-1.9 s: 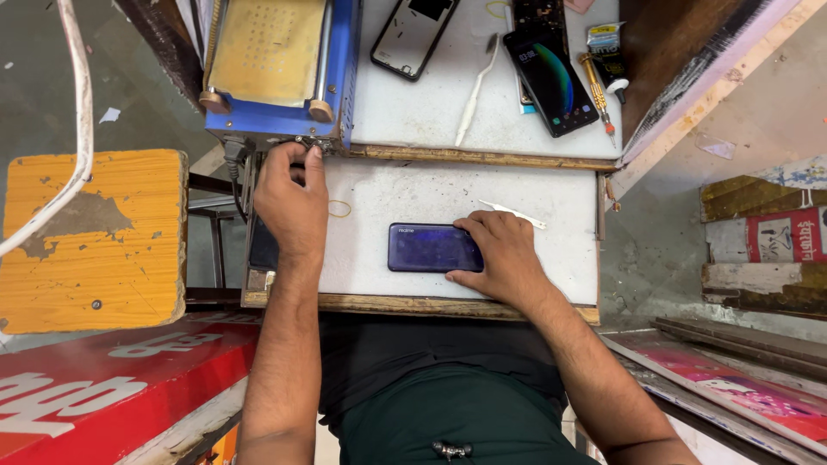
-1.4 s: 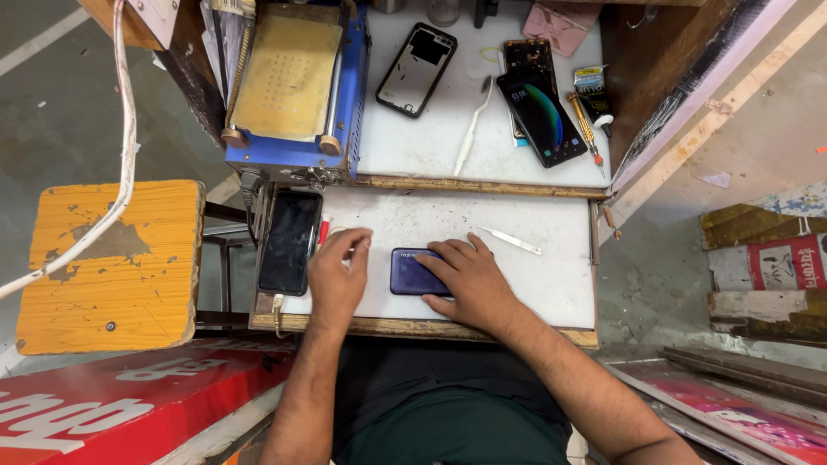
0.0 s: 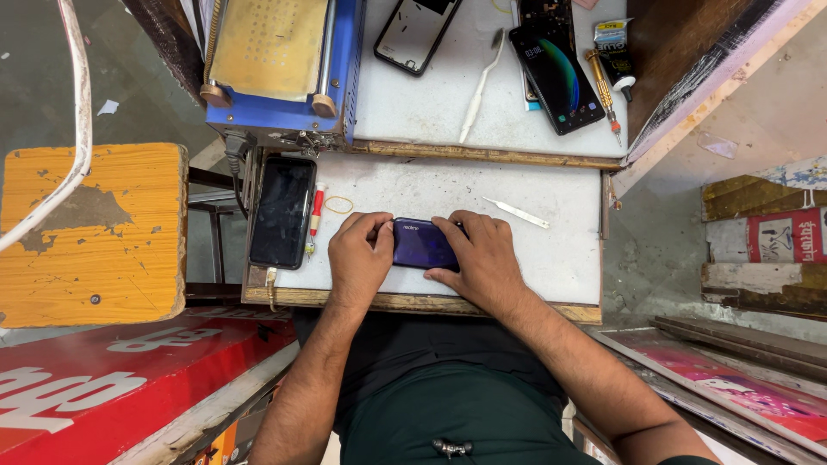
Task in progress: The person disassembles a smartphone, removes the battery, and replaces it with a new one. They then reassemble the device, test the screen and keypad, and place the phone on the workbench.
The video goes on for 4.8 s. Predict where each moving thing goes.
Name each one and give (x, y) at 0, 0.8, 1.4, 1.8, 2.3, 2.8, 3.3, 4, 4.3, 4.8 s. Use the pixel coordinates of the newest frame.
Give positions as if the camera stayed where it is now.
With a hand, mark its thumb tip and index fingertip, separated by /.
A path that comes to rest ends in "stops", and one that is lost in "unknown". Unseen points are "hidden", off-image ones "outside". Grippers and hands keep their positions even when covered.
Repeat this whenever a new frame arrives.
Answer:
left hand: (389, 225)/(390, 218) (388, 247)/(390, 240) (386, 250)/(391, 244) (390, 252)/(391, 247) (335, 187)/(334, 183) (317, 148)/(310, 148) (343, 169)/(335, 167) (406, 248)/(395, 218) (410, 249)/(397, 218) (406, 249)/(390, 227)
right hand: (428, 282)/(437, 220) (431, 276)/(419, 239) (438, 265)/(408, 243) (434, 266)/(409, 240) (429, 262)/(410, 233) (425, 263)/(409, 234) (418, 264)/(408, 234) (413, 255)/(407, 219) (411, 256)/(410, 222) (408, 260)/(409, 226)

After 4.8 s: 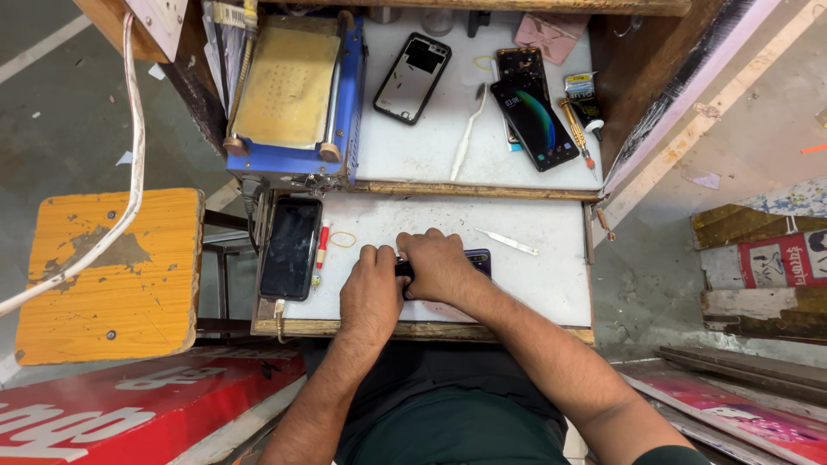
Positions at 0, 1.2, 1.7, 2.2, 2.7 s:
left hand: (406, 283)/(391, 262) (395, 262)/(394, 264) (396, 274)/(393, 283) (390, 280)/(386, 269) (406, 280)/(392, 254)
right hand: (409, 293)/(408, 260) (408, 299)/(399, 250) (408, 301)/(399, 251) (407, 289)/(405, 243) (407, 287)/(407, 245)

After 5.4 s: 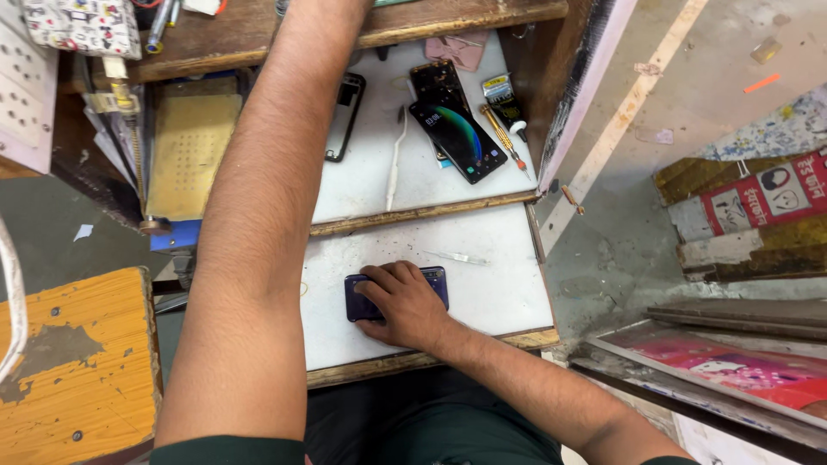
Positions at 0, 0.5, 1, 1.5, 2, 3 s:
purple smartphone: (397, 293) (395, 294) (396, 292) (402, 286) (403, 280) (378, 250)
green plastic pry card: hidden hidden (347, 50) (325, 299) (337, 291) (354, 289)
right hand: (363, 325)/(361, 285) (361, 324)/(358, 285) (365, 322)/(355, 284) (387, 300)/(366, 269) (390, 291)/(369, 261) (374, 280)/(381, 247)

